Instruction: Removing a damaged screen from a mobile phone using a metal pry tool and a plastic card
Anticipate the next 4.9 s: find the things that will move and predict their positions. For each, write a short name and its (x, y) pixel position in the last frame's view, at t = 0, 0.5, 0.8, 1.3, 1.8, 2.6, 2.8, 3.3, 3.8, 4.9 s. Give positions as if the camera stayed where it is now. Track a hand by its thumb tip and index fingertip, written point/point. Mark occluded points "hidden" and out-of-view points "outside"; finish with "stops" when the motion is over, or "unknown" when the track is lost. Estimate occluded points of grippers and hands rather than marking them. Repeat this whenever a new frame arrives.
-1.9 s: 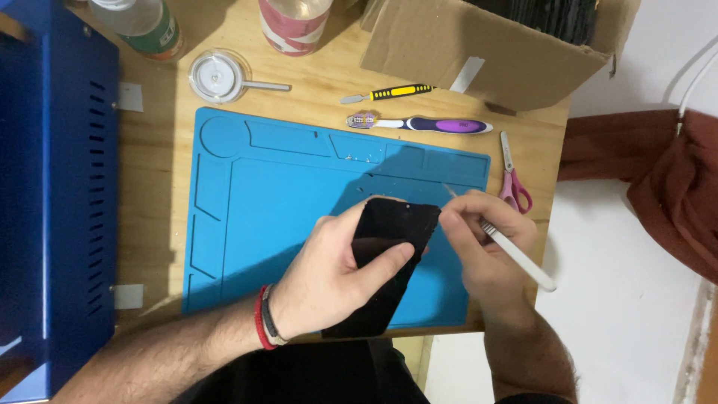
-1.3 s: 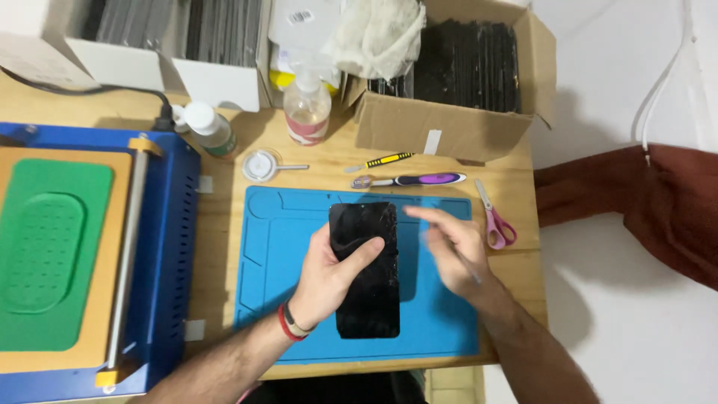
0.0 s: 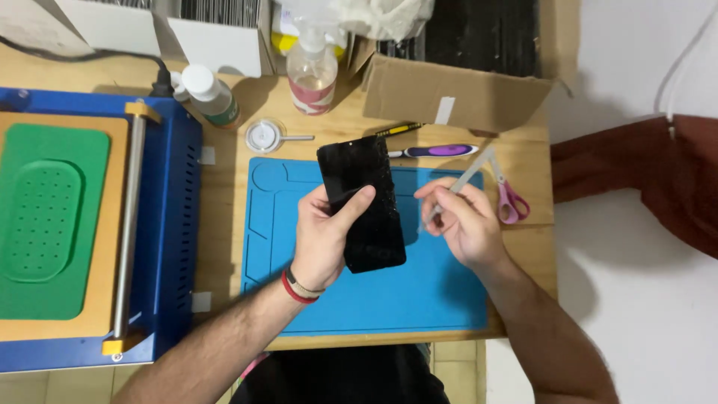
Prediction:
cracked black phone screen: (362, 204) (373, 202) (400, 194) (458, 154) (462, 159) (454, 176) (433, 206) (405, 257) (406, 254) (397, 245)
slim metal scalpel pry tool: (457, 187) (461, 202) (474, 204) (524, 178) (507, 198) (587, 170) (593, 180) (505, 245) (480, 250) (503, 257)
left hand: (373, 190)/(369, 190) (380, 192)/(379, 192) (349, 187)/(381, 189) (425, 228)/(429, 225) (411, 212)/(404, 190) (390, 202)/(351, 161) (380, 194)/(328, 166) (414, 229)/(362, 184) (417, 233)/(373, 251) (424, 244)/(424, 240)
right hand: (441, 189)/(421, 190) (428, 240)/(424, 217) (429, 228)/(441, 230) (483, 191)/(489, 192) (458, 215)/(472, 214) (593, 176)/(561, 200) (619, 171)/(562, 181) (449, 253)/(441, 228) (428, 251)/(438, 258) (437, 239)/(444, 235)

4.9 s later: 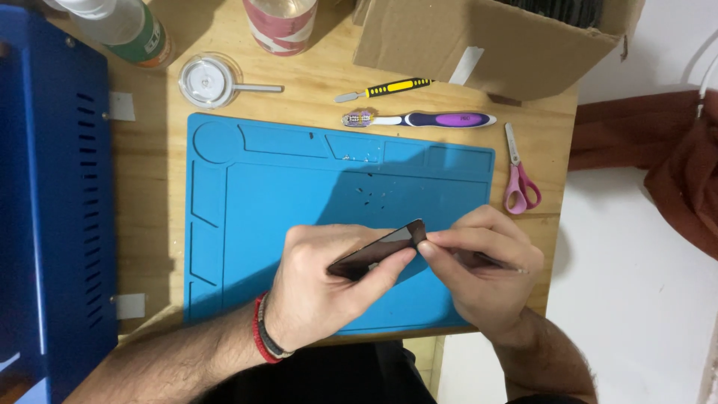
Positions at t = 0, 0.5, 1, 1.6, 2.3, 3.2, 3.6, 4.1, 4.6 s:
cracked black phone screen: (378, 250) (381, 260) (385, 271) (376, 259) (380, 262) (381, 263) (383, 264) (382, 253) (391, 286)
slim metal scalpel pry tool: (496, 263) (494, 264) (495, 290) (502, 269) (503, 264) (493, 268) (510, 249) (486, 266) (476, 235)
left hand: (409, 253)/(409, 247) (410, 260)/(412, 254) (412, 271)/(415, 256) (411, 262)/(411, 253) (410, 265)/(410, 259) (408, 257)/(377, 273) (402, 244)/(347, 266) (410, 257)/(412, 243) (407, 269)/(376, 274)
right hand: (424, 240)/(432, 236) (422, 245)/(436, 238) (428, 249)/(441, 247) (420, 251)/(435, 245) (425, 254)/(437, 247) (421, 251)/(435, 248) (458, 232)/(448, 231) (423, 243)/(435, 241) (423, 214)/(428, 221)

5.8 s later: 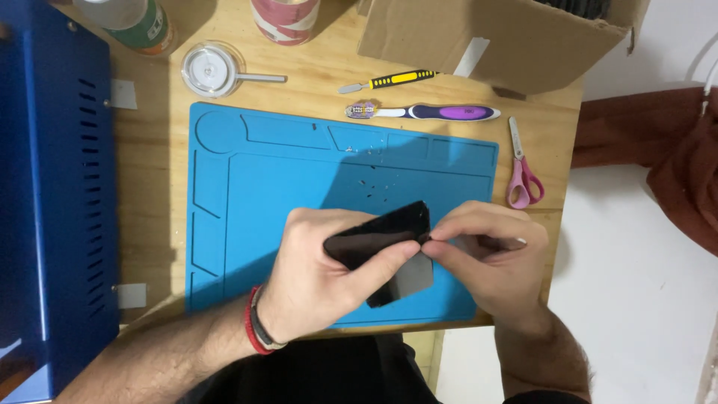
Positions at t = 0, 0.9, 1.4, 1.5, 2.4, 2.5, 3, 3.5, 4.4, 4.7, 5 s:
cracked black phone screen: (386, 252) (385, 261) (388, 278) (386, 276) (381, 255) (382, 255) (380, 251) (378, 253) (376, 256) stops
slim metal scalpel pry tool: (505, 240) (508, 241) (441, 249) (464, 243) (511, 209) (509, 214) (517, 210) (523, 219) stops
left hand: (414, 243)/(360, 266) (409, 243)/(347, 260) (406, 254)/(399, 250) (406, 255)/(392, 257) (406, 232)/(404, 227) (408, 236)/(364, 253) (402, 227)/(399, 225) (404, 229)/(398, 233) (404, 231)/(360, 251) (403, 231)/(365, 250) (405, 233)/(370, 252)
right hand: (423, 242)/(434, 239) (462, 228)/(466, 239) (391, 244)/(401, 244) (428, 224)/(416, 231) (479, 216)/(464, 207) (474, 227)/(456, 217) (455, 219)/(463, 213) (447, 225)/(456, 221) (443, 228)/(450, 223) (443, 227)/(452, 222) (441, 230)/(451, 230)

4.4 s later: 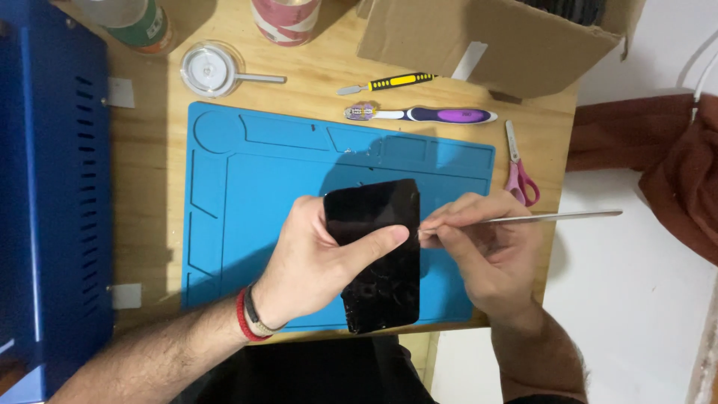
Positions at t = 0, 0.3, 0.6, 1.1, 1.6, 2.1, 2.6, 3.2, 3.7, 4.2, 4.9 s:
slim metal scalpel pry tool: (521, 220) (519, 218) (519, 215) (514, 214) (520, 214) (519, 224) (511, 215) stops
left hand: (403, 231)/(359, 251) (402, 230)/(365, 250) (404, 233)/(369, 252) (405, 233)/(369, 252) (405, 233)/(387, 243) (404, 231)/(395, 235) (402, 230)/(391, 242) (402, 230)/(385, 244) (403, 231)/(394, 237) stops
right hand: (442, 228)/(449, 224) (442, 228)/(451, 222) (440, 230)/(450, 230) (436, 233)/(447, 232) (448, 226)/(465, 218) (436, 229)/(457, 225) (437, 219)/(454, 219) (437, 215)/(454, 216) (433, 217)/(450, 216) stops

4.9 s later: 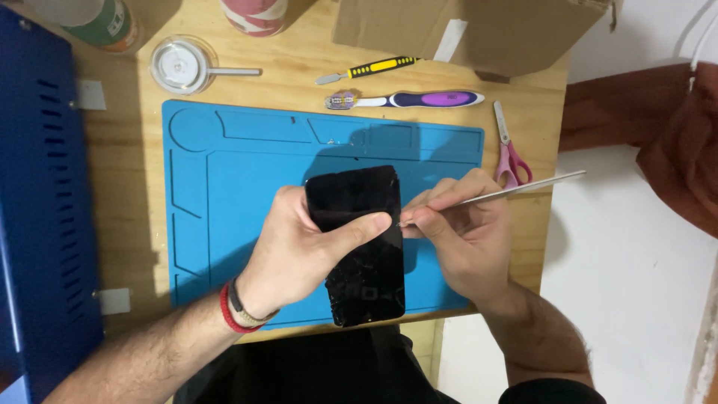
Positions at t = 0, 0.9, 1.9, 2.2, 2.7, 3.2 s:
left hand: (387, 219)/(377, 223) (387, 218)/(343, 239) (388, 219)/(341, 237) (388, 220)/(354, 238) (386, 218)/(360, 231) (388, 217)/(342, 240)

